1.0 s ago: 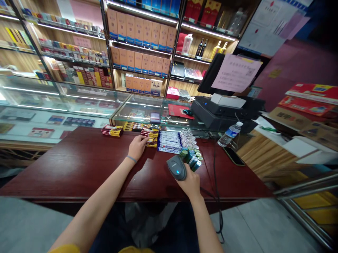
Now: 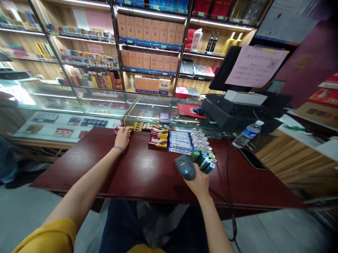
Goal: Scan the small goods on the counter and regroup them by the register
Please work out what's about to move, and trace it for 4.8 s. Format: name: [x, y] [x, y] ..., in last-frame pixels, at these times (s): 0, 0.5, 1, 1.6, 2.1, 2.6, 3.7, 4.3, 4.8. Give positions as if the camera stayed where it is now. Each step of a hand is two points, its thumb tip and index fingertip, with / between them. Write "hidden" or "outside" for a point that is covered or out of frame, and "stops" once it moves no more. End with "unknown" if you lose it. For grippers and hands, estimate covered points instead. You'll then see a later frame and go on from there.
gray handheld barcode scanner: [185, 167] [182, 165] [183, 167] [181, 173] [182, 172] [184, 170] [184, 169] [184, 164] [172, 153]
red and yellow snack packet: [124, 129] [125, 130] [139, 132] [155, 142] [150, 139] [159, 141] stops
red and yellow snack packet: hidden hidden [123, 130] [123, 130] [123, 130] [123, 130] [126, 130] [120, 129] [142, 138]
left hand: [128, 135]/[130, 128] [125, 134]/[127, 132] [139, 135]/[136, 133] [154, 144]/[152, 143] [149, 142]/[147, 141] [156, 142]/[159, 139] [125, 135]/[128, 127] [120, 134]/[119, 132] [140, 140]/[138, 140]
right hand: [186, 171]/[189, 165] [183, 170]/[187, 163] [183, 171]/[187, 163] [182, 178]/[185, 171] [183, 176]/[186, 168] [185, 175]/[188, 167] [186, 173]/[189, 165] [184, 168]/[188, 159] [173, 156]/[176, 148]

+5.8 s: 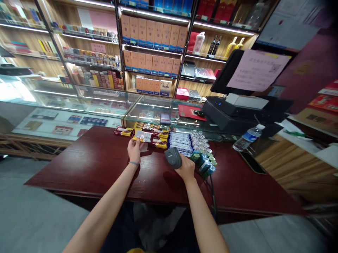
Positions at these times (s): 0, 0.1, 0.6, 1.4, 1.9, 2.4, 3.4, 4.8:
red and yellow snack packet: [143, 136] [141, 136] [160, 142] [158, 143] [158, 143] [158, 143] [158, 143] hidden
red and yellow snack packet: [124, 131] [124, 131] [124, 131] [125, 130] [125, 131] [140, 133] [144, 138] [161, 141]
left hand: [139, 139]/[138, 138] [139, 139]/[137, 137] [160, 148]/[165, 145] [126, 137]/[129, 130] [125, 135]/[128, 132] [138, 136]/[135, 135] [142, 140]/[140, 140] [157, 143]/[161, 137]

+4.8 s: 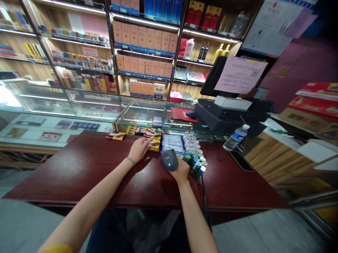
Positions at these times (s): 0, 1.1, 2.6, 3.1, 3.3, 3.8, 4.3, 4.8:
red and yellow snack packet: [116, 136] [117, 136] [138, 142] [150, 143] stops
left hand: [149, 146]/[152, 139] [118, 138]/[118, 135] [135, 147]/[134, 146] [149, 145]/[150, 141] [152, 149]/[154, 145] [138, 142]/[140, 136] [121, 140]/[121, 134] [122, 141]/[119, 140]
right hand: [170, 162]/[173, 156] [170, 162]/[172, 156] [168, 168]/[171, 159] [171, 162]/[174, 155] stops

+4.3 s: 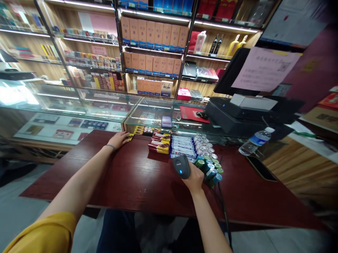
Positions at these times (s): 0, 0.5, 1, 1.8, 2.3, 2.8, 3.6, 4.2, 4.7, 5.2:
gray handheld barcode scanner: [181, 166] [180, 167] [181, 168] [180, 169] [182, 169] [175, 176] [187, 172] stops
red and yellow snack packet: [125, 137] [127, 139] [127, 142] [128, 142] [143, 147] [147, 146] [142, 136] [163, 140] [163, 139] [159, 145]
left hand: [130, 140]/[130, 135] [130, 142]/[128, 140] [129, 146]/[130, 144] [130, 145]/[130, 143] [143, 150]/[141, 148] [146, 151]/[145, 149] [139, 138]/[140, 136] [165, 142]/[168, 138] [167, 138]/[167, 138] [140, 149]/[141, 147]
right hand: [184, 168]/[186, 161] [183, 169]/[185, 162] [183, 171]/[185, 164] [183, 172]/[185, 164] [183, 172]/[185, 164] [177, 181]/[178, 173] [188, 172]/[189, 166] stops

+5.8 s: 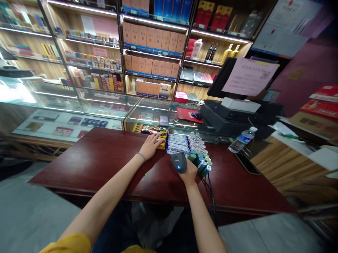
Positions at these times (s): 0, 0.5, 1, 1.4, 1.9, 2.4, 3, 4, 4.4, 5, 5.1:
gray handheld barcode scanner: [179, 162] [179, 161] [174, 159] [163, 167] [166, 165] [177, 161] stops
red and yellow snack packet: [157, 140] [157, 140] [136, 139] [137, 139] [136, 139] [125, 137] [128, 135] [120, 133] [114, 131] stops
left hand: [156, 146]/[164, 140] [157, 145]/[162, 140] [134, 142]/[132, 142] [134, 143]/[131, 141] [134, 143]/[130, 141] [126, 139]/[130, 135] [129, 138]/[133, 136] [121, 136]/[125, 135] [116, 134]/[120, 133] [144, 140]/[148, 135] [155, 145]/[159, 139]
right hand: [181, 164]/[182, 157] [180, 164]/[182, 157] [174, 163]/[176, 155] [165, 169]/[166, 161] [168, 167]/[170, 159] [177, 162]/[180, 155] stops

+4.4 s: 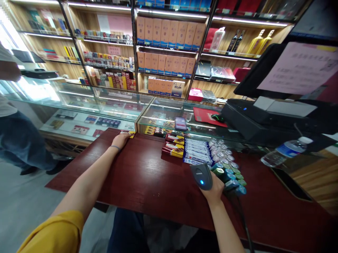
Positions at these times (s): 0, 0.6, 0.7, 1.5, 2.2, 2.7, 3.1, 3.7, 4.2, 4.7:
gray handheld barcode scanner: [202, 176] [202, 176] [201, 177] [199, 176] [189, 178] [194, 178] [197, 176] [197, 176] [198, 175] [201, 177]
red and yellow snack packet: [173, 150] [173, 150] [174, 150] [165, 144] [167, 147] [156, 136] [127, 134] stops
left hand: [129, 137]/[133, 135] [159, 147]/[164, 141] [172, 153]/[177, 147] [164, 149]/[162, 145] [166, 152]/[162, 147] [154, 141]/[152, 137] [125, 135]/[128, 132] [128, 137]/[130, 135] [131, 139]/[133, 133] [175, 156]/[177, 150]
right hand: [200, 177]/[205, 169] [201, 177]/[205, 169] [202, 179]/[205, 170] [200, 179]/[204, 171] [193, 182]/[195, 173] [197, 181]/[198, 172] [198, 178]/[200, 171] [199, 177]/[201, 169] [199, 177]/[202, 169] [201, 178]/[205, 170]

